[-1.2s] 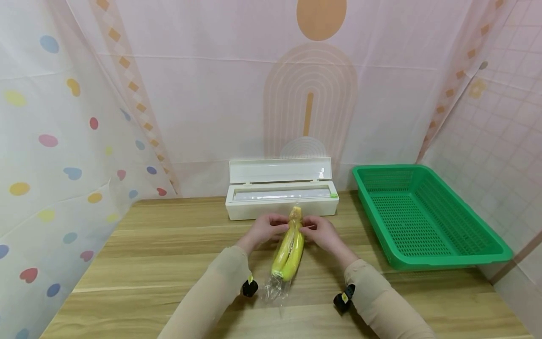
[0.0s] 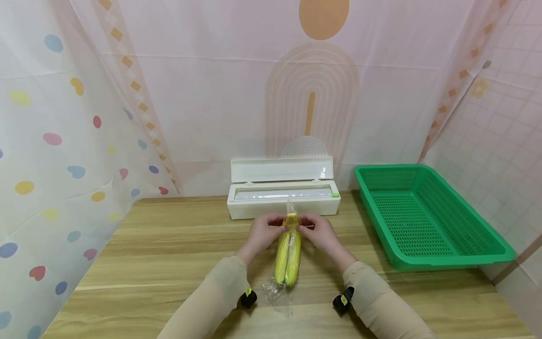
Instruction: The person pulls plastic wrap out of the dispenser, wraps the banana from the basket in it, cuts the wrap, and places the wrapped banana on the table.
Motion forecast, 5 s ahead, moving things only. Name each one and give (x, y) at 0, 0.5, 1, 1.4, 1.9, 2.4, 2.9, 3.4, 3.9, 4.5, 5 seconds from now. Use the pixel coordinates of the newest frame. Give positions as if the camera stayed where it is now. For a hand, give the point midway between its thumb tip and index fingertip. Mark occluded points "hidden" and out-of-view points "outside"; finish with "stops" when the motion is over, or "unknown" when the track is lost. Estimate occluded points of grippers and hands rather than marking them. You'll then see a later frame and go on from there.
right hand: (283, 223) (282, 222) (281, 221) (281, 221) (281, 223) (281, 226) (287, 225) (275, 229) (281, 230) (280, 230) (280, 237)

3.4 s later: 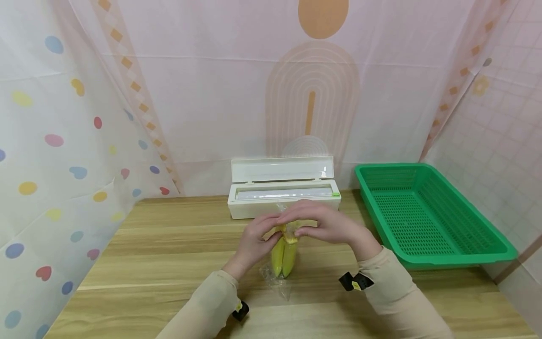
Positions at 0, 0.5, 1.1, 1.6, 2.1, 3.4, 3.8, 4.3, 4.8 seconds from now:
right hand: (275, 229) (281, 230) (281, 229) (281, 237) (275, 235) (277, 234) (285, 231) (288, 210) (281, 206)

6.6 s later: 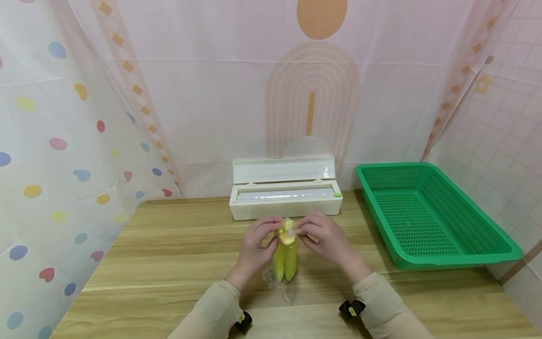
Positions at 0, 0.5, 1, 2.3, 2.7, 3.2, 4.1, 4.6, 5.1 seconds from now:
plastic-wrapped bunch of bananas: (286, 250) (286, 250) (287, 252) (287, 251) (286, 251) (287, 251) (292, 242) stops
left hand: (268, 229) (269, 230) (269, 231) (268, 230) (268, 230) (268, 231) (256, 223) (268, 229) (265, 227)
right hand: (285, 233) (284, 233) (282, 232) (281, 229) (285, 230) (278, 228) (280, 225) (275, 223) (269, 225)

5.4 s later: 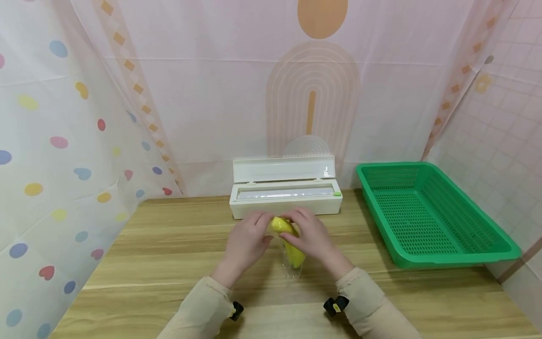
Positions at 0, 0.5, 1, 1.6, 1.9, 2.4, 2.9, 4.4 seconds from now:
plastic-wrapped bunch of bananas: (290, 236) (281, 227) (275, 213) (275, 211) (276, 211) (280, 214) (285, 223) (281, 232)
left hand: (259, 225) (250, 222) (243, 214) (244, 214) (246, 216) (250, 220) (270, 225) (267, 221)
right hand: (269, 224) (282, 225) (279, 227) (283, 224) (286, 222) (286, 220) (283, 224) (285, 230)

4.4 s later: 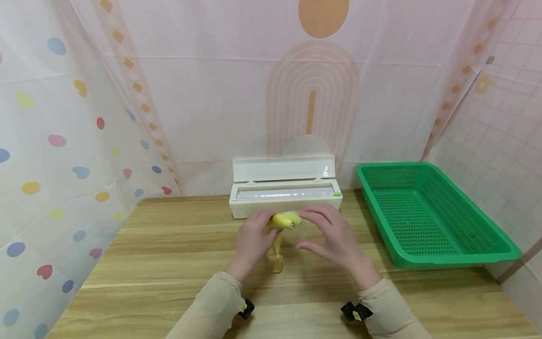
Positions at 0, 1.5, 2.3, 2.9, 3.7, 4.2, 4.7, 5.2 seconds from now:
plastic-wrapped bunch of bananas: (280, 232) (283, 236) (286, 239) (288, 242) stops
left hand: (266, 220) (268, 224) (271, 226) stops
right hand: (285, 230) (284, 226) (277, 218) (273, 217) (274, 225) (274, 221) (281, 205) (291, 214)

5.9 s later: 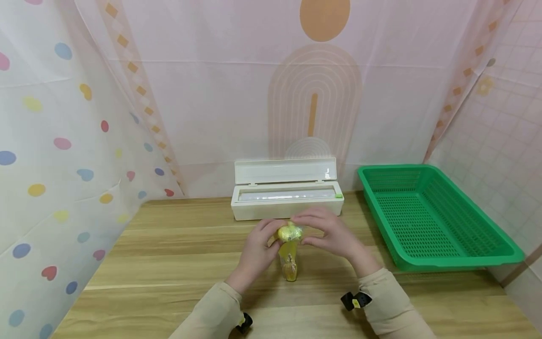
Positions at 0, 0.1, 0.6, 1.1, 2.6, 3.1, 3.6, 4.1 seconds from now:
plastic-wrapped bunch of bananas: (289, 246) (289, 246) (287, 243) (290, 238) (289, 222) (289, 220) (297, 212) (296, 213)
left hand: (273, 231) (273, 231) (272, 229) (272, 223) (262, 214) (263, 216) (260, 214) (260, 221)
right hand: (285, 231) (283, 233) (279, 223) (284, 221) (289, 228) (289, 234) (301, 227) (304, 226)

